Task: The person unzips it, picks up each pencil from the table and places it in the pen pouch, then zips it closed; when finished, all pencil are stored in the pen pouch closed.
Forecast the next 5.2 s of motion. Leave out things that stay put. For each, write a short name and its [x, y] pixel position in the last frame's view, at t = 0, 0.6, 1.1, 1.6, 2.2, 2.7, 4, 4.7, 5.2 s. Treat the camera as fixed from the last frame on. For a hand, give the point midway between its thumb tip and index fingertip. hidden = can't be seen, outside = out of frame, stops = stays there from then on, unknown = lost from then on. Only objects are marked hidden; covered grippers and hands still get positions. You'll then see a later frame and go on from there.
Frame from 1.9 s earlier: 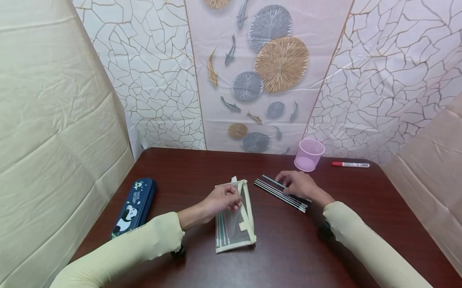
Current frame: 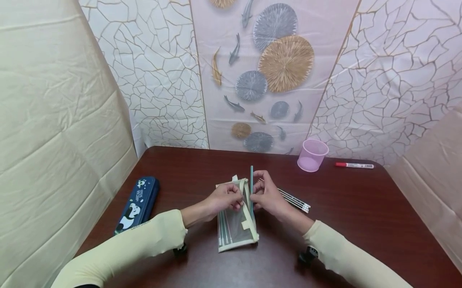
black and white striped pencil: [290, 196] [290, 196] [290, 196] [290, 196] [290, 196] [290, 196] [289, 189] [289, 188] [285, 179]
right hand: [256, 186] [253, 194] [251, 196] [262, 186] [286, 172] [289, 182] [286, 185] [287, 186] [282, 174]

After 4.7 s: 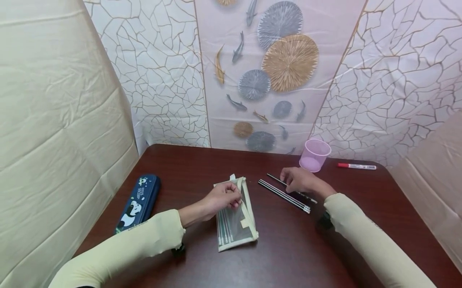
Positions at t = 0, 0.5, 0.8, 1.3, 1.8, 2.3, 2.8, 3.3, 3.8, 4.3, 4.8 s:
black and white striped pencil: [292, 188] [288, 180] [278, 179] [262, 188] [254, 196] [248, 203] [246, 203] hidden hidden hidden hidden
right hand: [289, 186] [284, 174] [277, 171] [266, 179] [258, 192] [252, 198] [250, 199] [267, 187] [288, 176] [288, 188] [288, 190]

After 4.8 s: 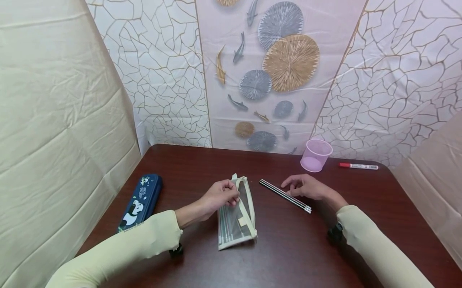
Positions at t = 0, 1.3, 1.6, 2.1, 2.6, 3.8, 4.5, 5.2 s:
pink striped pencil: [286, 194] [291, 189] [290, 181] [280, 174] [263, 184] [248, 200] hidden hidden
right hand: [289, 190] [290, 186] [289, 180] [280, 168] [266, 176] [252, 194] [280, 180] [287, 186]

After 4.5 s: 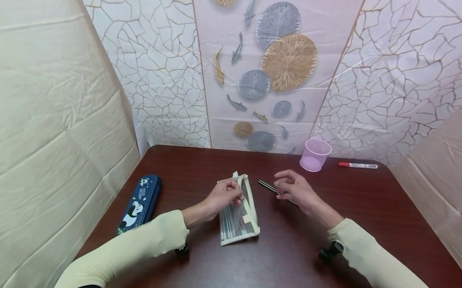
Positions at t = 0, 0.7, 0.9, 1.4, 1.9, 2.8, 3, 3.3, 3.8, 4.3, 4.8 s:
dark striped pencil: [274, 189] [274, 189] [274, 189] [274, 189] [274, 189] [292, 189] [292, 189] [290, 187] [279, 175] [265, 185] [256, 195]
right hand: [279, 180] [287, 186] [287, 188] [286, 189] [286, 190] [287, 186] [287, 186] [285, 183] [277, 170] [267, 178] [256, 193]

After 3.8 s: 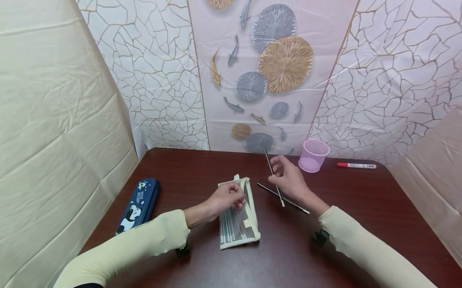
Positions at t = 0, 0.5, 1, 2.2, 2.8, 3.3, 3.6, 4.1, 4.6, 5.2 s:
dark striped pencil: [274, 178] [260, 188] [252, 198] hidden hidden hidden hidden hidden hidden hidden
right hand: [275, 171] [265, 180] [255, 195] [268, 188] [281, 186] [281, 194] [281, 194] [282, 195] [281, 194] [280, 188]

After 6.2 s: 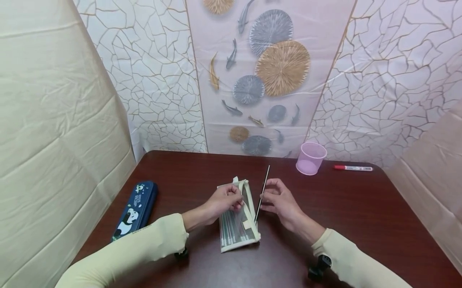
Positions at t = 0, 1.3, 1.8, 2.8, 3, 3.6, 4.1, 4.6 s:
clear mesh pen pouch with cream zipper: [239, 217] [238, 218] [239, 218] [237, 213] [235, 211] [233, 210] [231, 208] [230, 207]
dark striped pencil: [262, 194] [245, 204] hidden hidden hidden hidden hidden hidden
left hand: [246, 197] [247, 198] [249, 198] [244, 193] [243, 192] [240, 192] [248, 218] [247, 226]
right hand: [268, 189] [252, 203] [250, 206] [261, 227] [259, 230] [257, 234] [255, 232] [253, 231]

